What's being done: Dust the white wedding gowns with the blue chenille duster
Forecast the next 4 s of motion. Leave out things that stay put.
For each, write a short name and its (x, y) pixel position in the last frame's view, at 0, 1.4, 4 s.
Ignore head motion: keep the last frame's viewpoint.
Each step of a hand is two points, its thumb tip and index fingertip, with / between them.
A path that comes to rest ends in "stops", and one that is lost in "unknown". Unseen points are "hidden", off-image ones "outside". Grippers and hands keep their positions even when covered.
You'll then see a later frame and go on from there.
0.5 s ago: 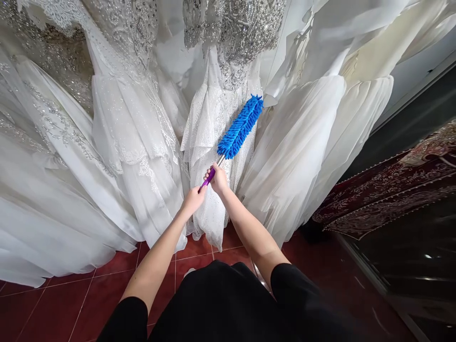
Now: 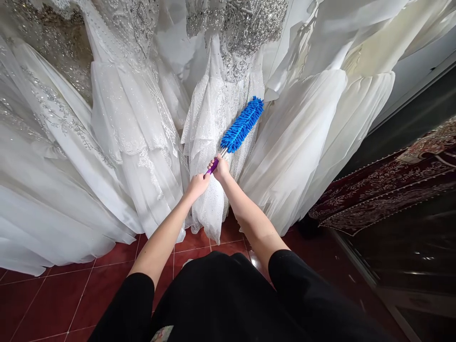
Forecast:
blue chenille duster with purple handle: (235, 135) (233, 124) (224, 191)
left hand: (208, 172)/(208, 182) (202, 172)/(202, 181) (192, 227)/(190, 231)

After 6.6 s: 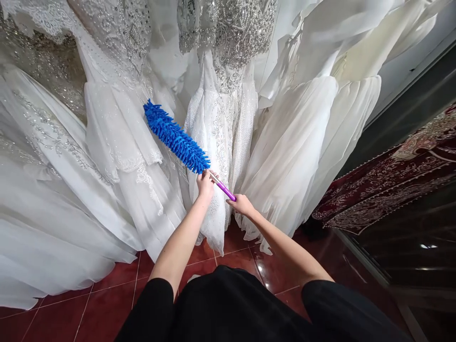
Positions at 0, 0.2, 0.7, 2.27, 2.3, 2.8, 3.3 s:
blue chenille duster with purple handle: (187, 149) (199, 132) (212, 175) (233, 206) (233, 208) (216, 178) (191, 131)
left hand: (209, 167)/(209, 171) (220, 160)/(224, 165) (234, 183)/(238, 187) (246, 204)/(252, 204) (246, 205)/(253, 205) unknown
right hand: (226, 200)/(232, 202) (233, 195)/(240, 202) (257, 209)/(261, 213) (262, 213)/(264, 213) (262, 213)/(265, 214) (266, 215)/(272, 219) (192, 169)/(193, 181)

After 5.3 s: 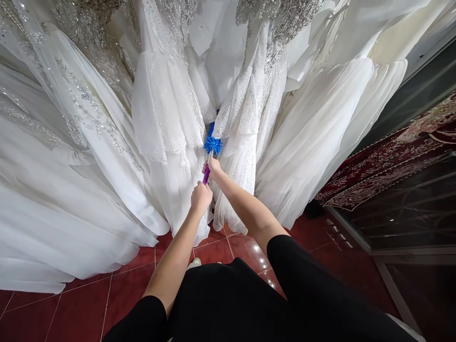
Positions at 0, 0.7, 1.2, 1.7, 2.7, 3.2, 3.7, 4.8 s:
blue chenille duster with purple handle: (212, 147) (207, 134) (223, 88) (210, 130) (222, 79) (221, 95) (215, 163) (208, 208)
left hand: (208, 183)/(206, 186) (202, 188)/(202, 192) (206, 149)/(208, 153) (201, 171)/(201, 174) (205, 147)/(207, 151) (209, 146)/(211, 151) (210, 200)/(212, 204) (198, 266)/(198, 273)
right hand: (209, 157)/(209, 160) (207, 132)/(207, 136) (217, 90)/(215, 101) (208, 136)/(207, 142) (210, 97)/(211, 104) (212, 113)/(214, 114) (208, 176)/(211, 176) (214, 181)/(214, 180)

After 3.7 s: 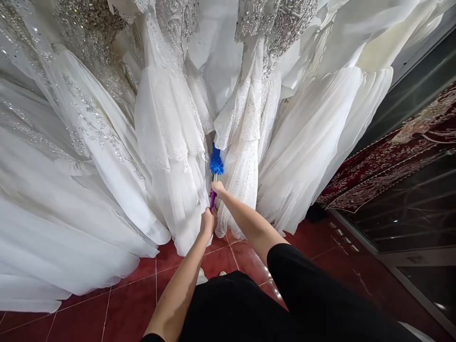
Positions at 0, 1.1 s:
blue chenille duster with purple handle: (216, 169) (211, 215)
left hand: (213, 207)/(215, 211) (203, 278)/(202, 285)

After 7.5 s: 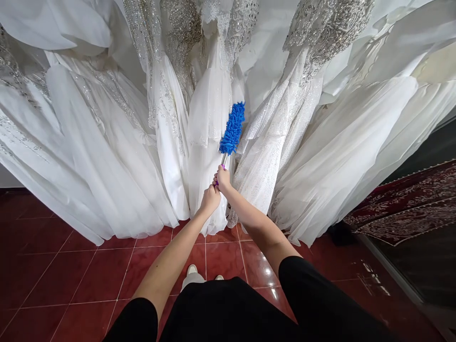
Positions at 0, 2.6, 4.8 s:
blue chenille duster with purple handle: (229, 143) (235, 157) (226, 191)
left hand: (215, 186)/(218, 189) (224, 195)/(228, 200) (205, 227)/(208, 231)
right hand: (218, 166)/(221, 171) (229, 173)/(228, 176) (217, 203)/(216, 205)

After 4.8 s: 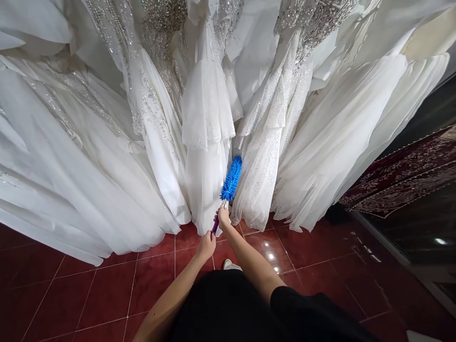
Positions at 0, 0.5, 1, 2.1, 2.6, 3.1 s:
blue chenille duster with purple handle: (228, 192) (208, 138) (206, 180) (193, 184) (189, 147) (193, 202)
left hand: (212, 234)/(215, 238) (196, 214)/(199, 218) (181, 231)/(183, 234) (157, 207)/(150, 215) (147, 205)/(144, 211) (151, 218)/(148, 230)
right hand: (220, 205)/(219, 209) (196, 178)/(198, 186) (191, 201)/(191, 205) unknown

